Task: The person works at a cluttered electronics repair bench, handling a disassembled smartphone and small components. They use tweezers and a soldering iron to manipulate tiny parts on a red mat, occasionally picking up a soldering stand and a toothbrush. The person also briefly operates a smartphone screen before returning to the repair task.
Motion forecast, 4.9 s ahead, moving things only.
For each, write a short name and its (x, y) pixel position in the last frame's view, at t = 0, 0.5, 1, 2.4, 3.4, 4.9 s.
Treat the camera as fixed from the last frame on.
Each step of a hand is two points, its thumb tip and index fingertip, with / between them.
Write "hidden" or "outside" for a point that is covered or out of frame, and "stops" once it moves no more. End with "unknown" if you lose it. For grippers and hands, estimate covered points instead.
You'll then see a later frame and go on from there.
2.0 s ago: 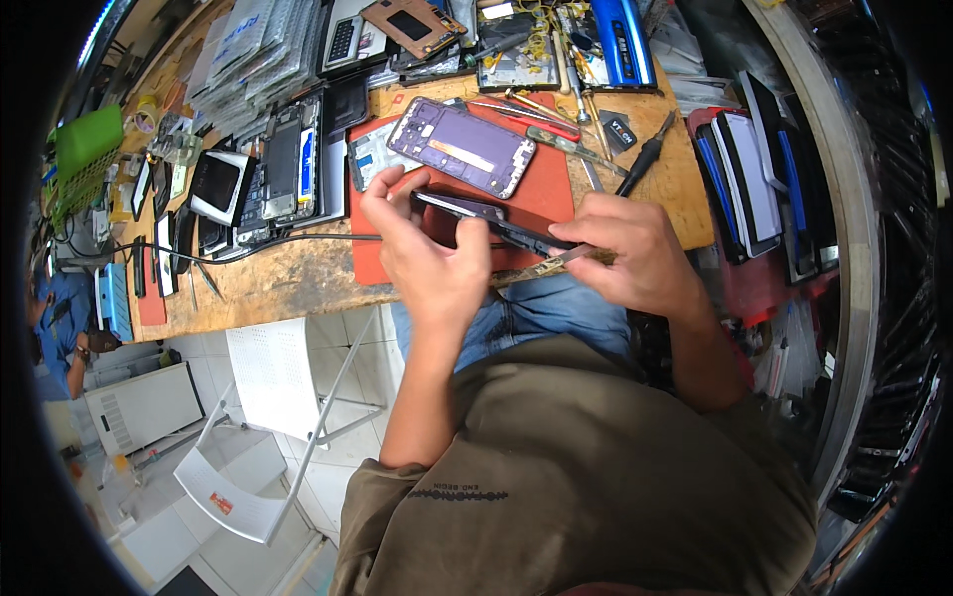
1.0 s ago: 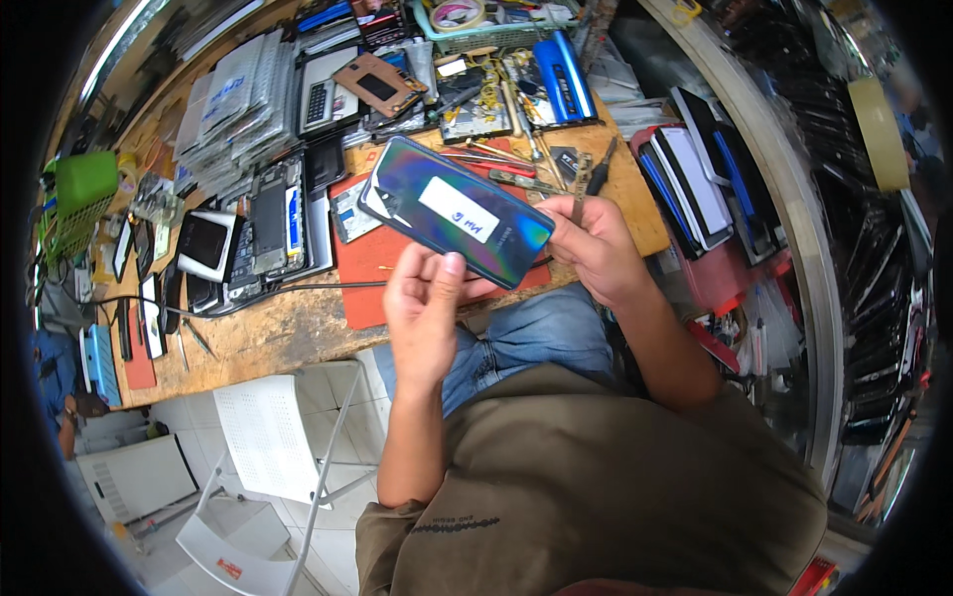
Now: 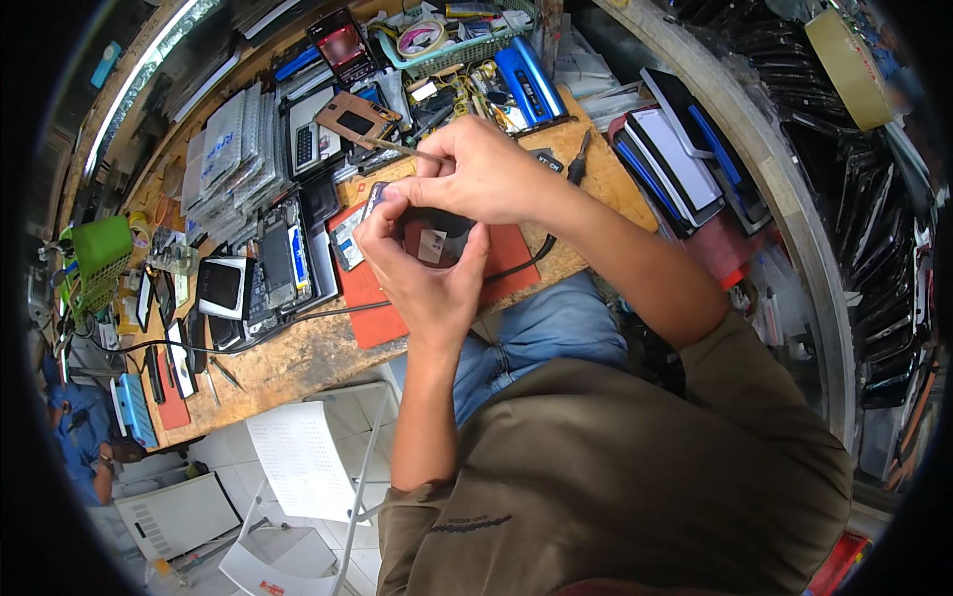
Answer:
iridescent blue smartphone with white label: (436, 238) (414, 242) (409, 246) (411, 243) (391, 259) (432, 113)
thin metal pry knife: (405, 150) (506, 128) (474, 151) (489, 178) (587, 132) (578, 167)
left hand: (482, 224)/(393, 196) (449, 222)/(400, 216) (446, 224)/(400, 225) (446, 225)/(401, 225) (437, 246)/(385, 246) (474, 129)/(444, 114)
right hand: (393, 194)/(436, 197) (483, 110)/(463, 161) (427, 196)/(430, 185) (441, 215)/(449, 207) (535, 149)/(535, 149) (552, 176)/(557, 186)

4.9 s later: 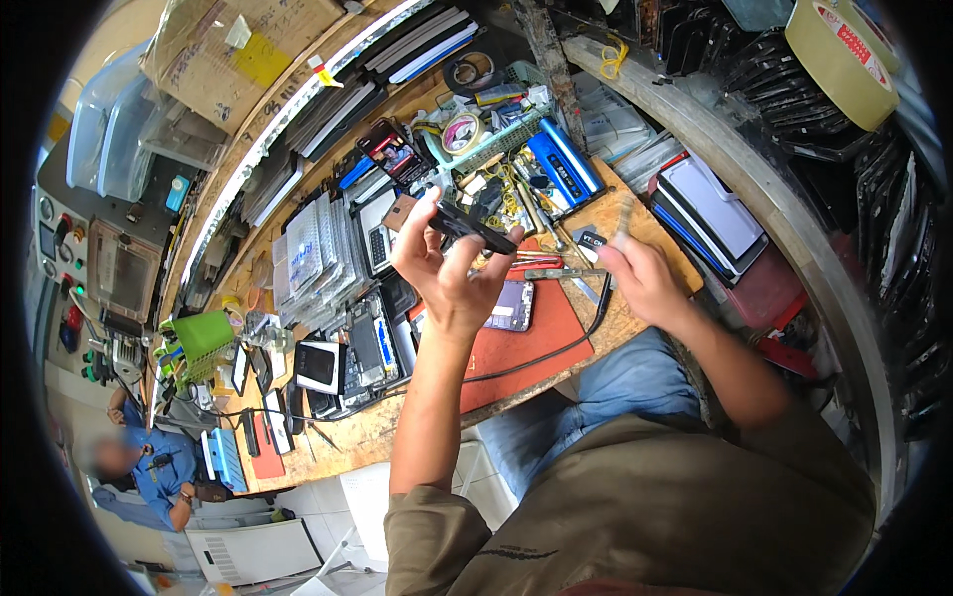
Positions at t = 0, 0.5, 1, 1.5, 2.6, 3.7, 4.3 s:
iridescent blue smartphone with white label: (472, 226) (512, 251) (529, 181) (511, 201) stops
thin metal pry knife: (619, 238) (590, 257) (557, 278) stops
left hand: (513, 231)/(478, 233) (514, 276)/(499, 268) (529, 354)/(518, 348) (483, 462)/(479, 456) (471, 362)/(459, 350) (463, 380)/(458, 376) (495, 385)/(487, 369)
right hand: (597, 252)/(604, 258) (514, 207)/(524, 236) (537, 166)/(536, 165) (556, 191)/(554, 170) (640, 260)/(636, 255) (632, 271)/(628, 265) (643, 281)/(620, 266)

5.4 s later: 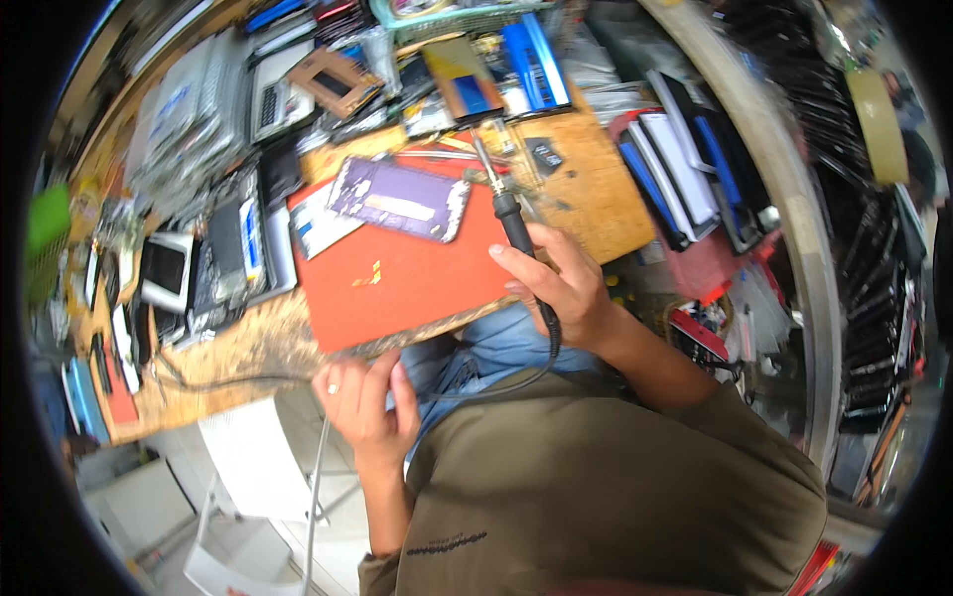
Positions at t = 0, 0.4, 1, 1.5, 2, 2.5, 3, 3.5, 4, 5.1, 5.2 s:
black corded soldering iron: (511, 218) (429, 269) (437, 268) (443, 287) stops
left hand: (393, 365)/(392, 352) (381, 287)/(375, 280) (382, 300)/(376, 283) stops
right hand: (497, 288)/(497, 258) (460, 304)/(434, 279) (476, 296)/(445, 275) (478, 306)/(451, 286) (478, 311)/(445, 299) (474, 317)/(443, 305) (475, 311)/(441, 302) (475, 313)/(442, 302) (480, 313)/(445, 304) (475, 318)/(444, 305) (475, 319)/(444, 306)

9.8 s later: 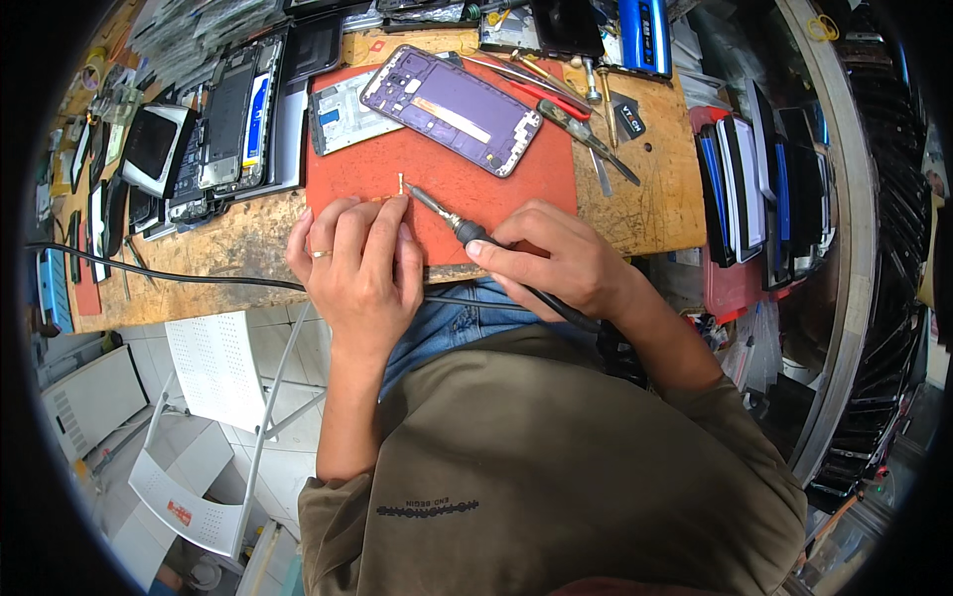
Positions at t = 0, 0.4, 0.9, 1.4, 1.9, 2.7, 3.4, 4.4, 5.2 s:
black corded soldering iron: (471, 234) (471, 236) (471, 236) (470, 235) (471, 235) (490, 250) (506, 219) (543, 172) (566, 187)
left hand: (399, 232)/(400, 200) (398, 235)/(399, 198) (398, 236)/(399, 199) (398, 236)/(399, 200) (396, 236)/(396, 202) (392, 232)/(390, 202) (375, 246)/(371, 235) unknown
right hand: (497, 275)/(474, 253) (498, 273)/(473, 253) (499, 269)/(473, 251) (497, 271)/(470, 254) (497, 272)/(471, 254) (516, 288)/(493, 269) (511, 263)/(512, 228) (522, 217)/(517, 179) (547, 231)/(541, 188)

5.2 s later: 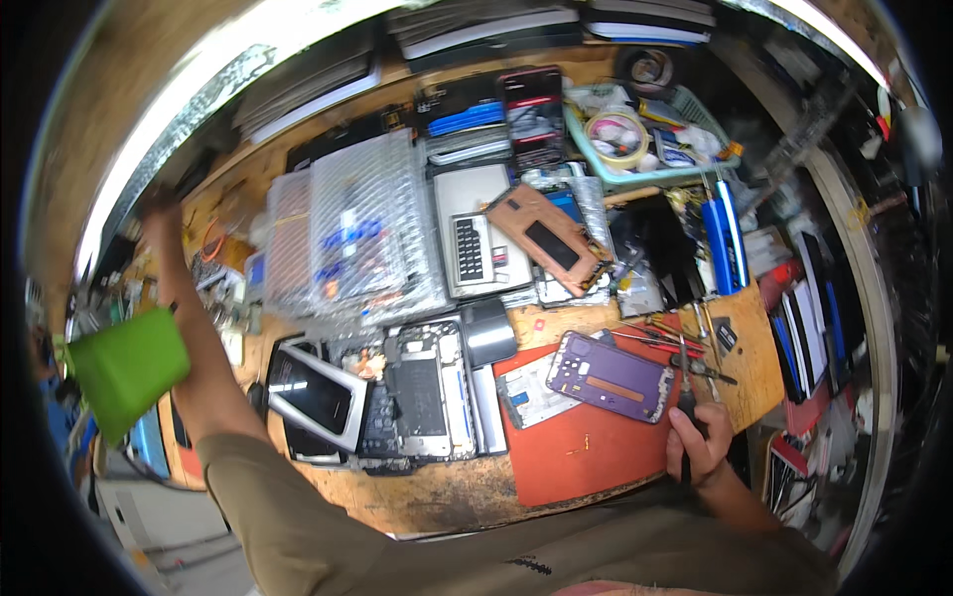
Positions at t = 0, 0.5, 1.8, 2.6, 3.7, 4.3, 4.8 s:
black corded soldering iron: (686, 402) (672, 396) (641, 446) (641, 450) stops
small solder wire spool: hidden (139, 227) (576, 511) (565, 484) stops
left hand: (167, 185)/(158, 183) (141, 215)/(146, 224) (604, 485)/(600, 473) (567, 459)/(565, 459) stops
right hand: (674, 432)/(673, 413) (659, 424)/(659, 408) (628, 489)/(633, 474) (654, 478)/(645, 461) (649, 472)/(642, 463) stops

